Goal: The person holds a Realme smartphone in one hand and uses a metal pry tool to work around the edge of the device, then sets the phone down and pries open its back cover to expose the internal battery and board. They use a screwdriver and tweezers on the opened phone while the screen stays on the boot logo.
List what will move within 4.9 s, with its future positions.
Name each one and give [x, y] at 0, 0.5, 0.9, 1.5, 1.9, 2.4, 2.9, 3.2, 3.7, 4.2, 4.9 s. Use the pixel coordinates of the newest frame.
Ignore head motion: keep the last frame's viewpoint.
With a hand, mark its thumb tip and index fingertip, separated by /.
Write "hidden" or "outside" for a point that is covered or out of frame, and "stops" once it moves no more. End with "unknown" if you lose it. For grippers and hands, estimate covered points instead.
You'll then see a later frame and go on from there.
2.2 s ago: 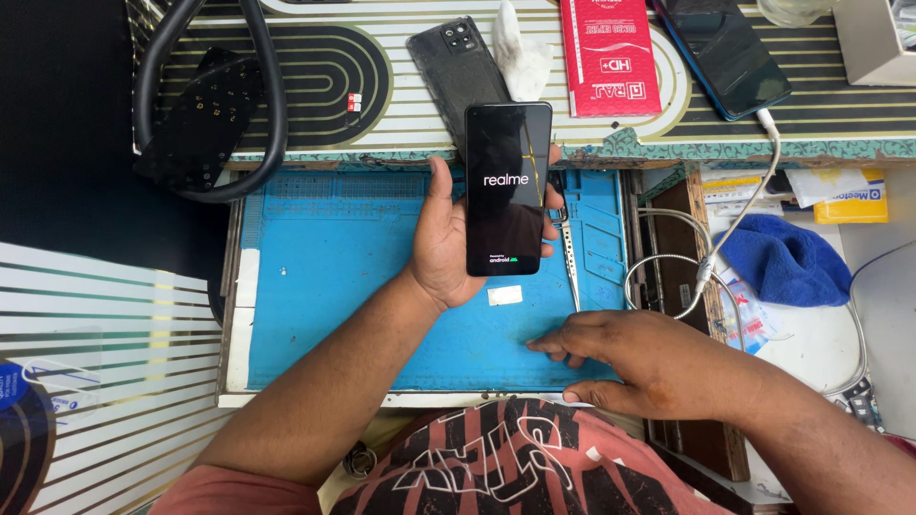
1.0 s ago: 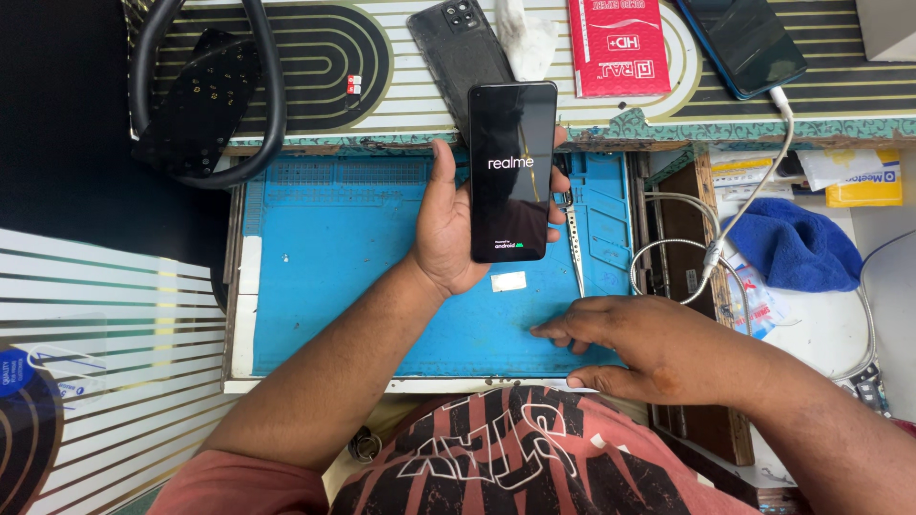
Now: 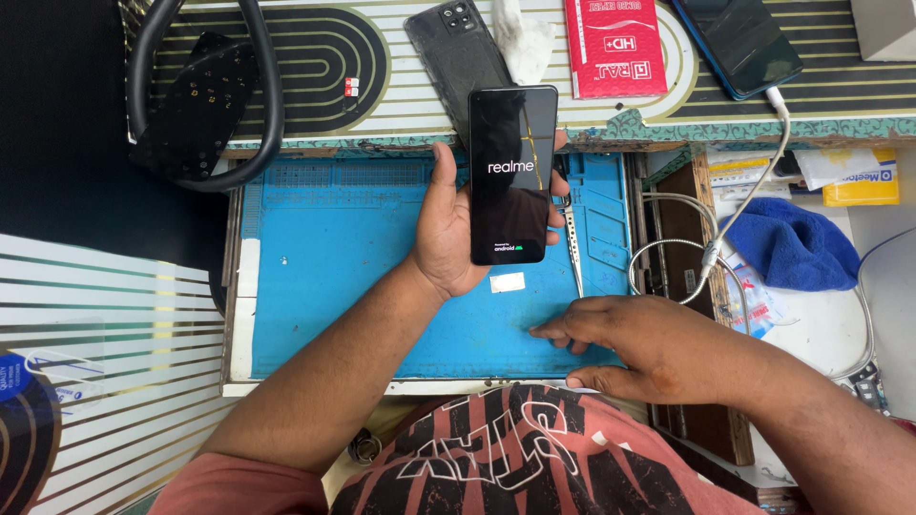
right hand: [575, 387]/[530, 335] [575, 388]/[530, 335] [572, 389]/[530, 335] [571, 389]/[528, 335] [570, 389]/[527, 336] [570, 388]/[528, 335] [571, 388]/[527, 336] [570, 389]/[527, 335] [571, 389]/[525, 335] [561, 356]/[540, 322] [545, 293]/[543, 260]

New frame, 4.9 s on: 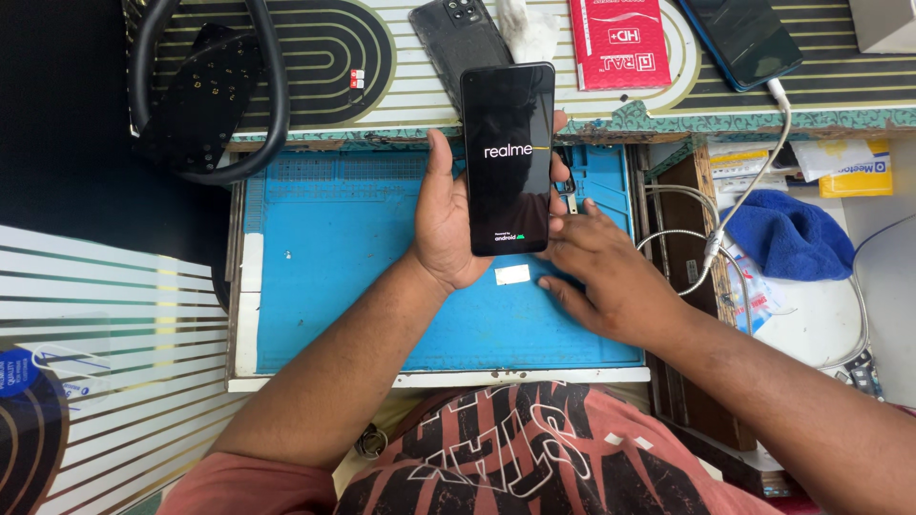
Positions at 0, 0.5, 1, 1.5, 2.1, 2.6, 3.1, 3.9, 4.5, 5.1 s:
silver precision screwdriver: hidden hidden [528, 252] [540, 261] [652, 275] [708, 189] [694, 203] [720, 430] outside [724, 123]
right hand: [545, 288]/[544, 255] [552, 267]/[553, 228] [568, 254]/[564, 224] [553, 271]/[555, 253] [616, 289]/[623, 271] [683, 199]/[675, 193] [663, 214]/[651, 224] [854, 504]/[710, 497] unknown

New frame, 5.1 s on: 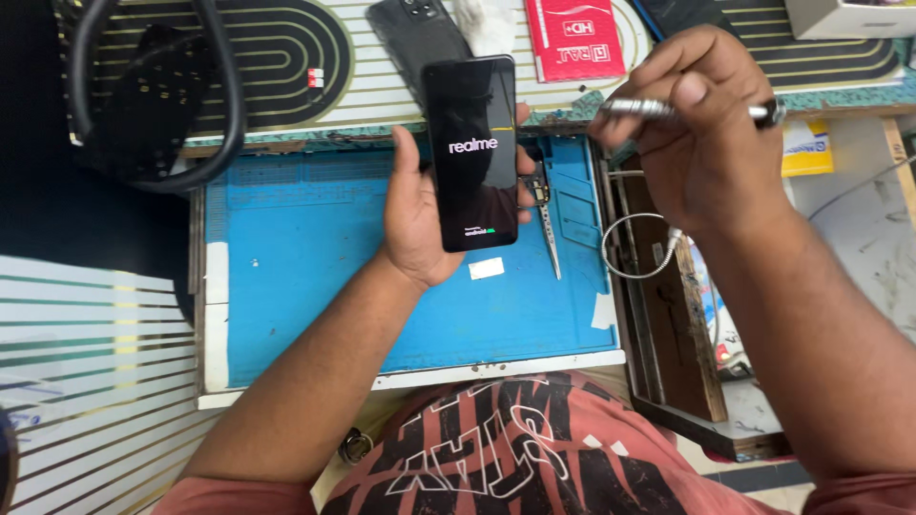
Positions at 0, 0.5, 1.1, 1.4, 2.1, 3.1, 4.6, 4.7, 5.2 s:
black Realme smartphone: [474, 153] [476, 156] [479, 160] [480, 163] [489, 168] stops
silver precision screwdriver: [673, 110] [617, 119] [617, 104] [623, 94] [628, 98] [630, 101] [625, 117] stops
left hand: [386, 124]/[515, 114] [414, 123]/[515, 116] [421, 124]/[520, 124] [423, 126]/[523, 123] [433, 130]/[529, 135] stops
right hand: [678, 82]/[638, 94] [571, 108]/[583, 111] [552, 110]/[578, 95] [550, 89]/[582, 76] [536, 88]/[572, 76] [535, 95]/[574, 84] [535, 118]/[570, 109] stops

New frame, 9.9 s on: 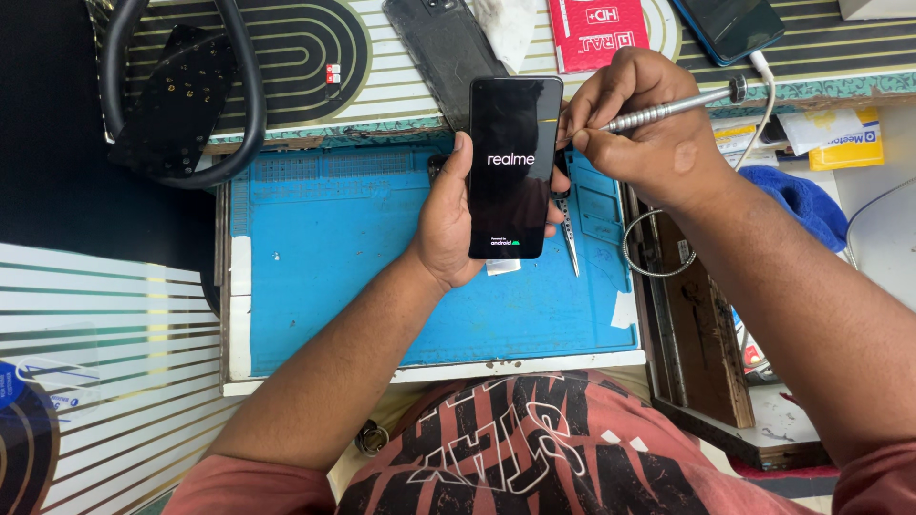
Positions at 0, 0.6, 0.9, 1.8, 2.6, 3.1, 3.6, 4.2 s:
black Realme smartphone: [511, 167] [514, 172] [512, 169] [507, 157] [514, 164] [510, 161] [487, 144] [474, 132]
silver precision screwdriver: [653, 113] [656, 116] [654, 117] [620, 109] [627, 104] [624, 110] [618, 99] [550, 223]
left hand: [458, 124]/[553, 137] [460, 125]/[558, 148] [457, 123]/[557, 144] [446, 120]/[546, 120] [458, 123]/[553, 135] [455, 119]/[553, 131] [421, 108]/[529, 98] [401, 104]/[511, 83]
right hand: [547, 119]/[585, 102] [546, 125]/[589, 109] [546, 135]/[585, 117] [550, 120]/[528, 55] [553, 125]/[536, 63] [544, 121]/[531, 53] [570, 94]/[567, 107] [548, 244]/[544, 193]

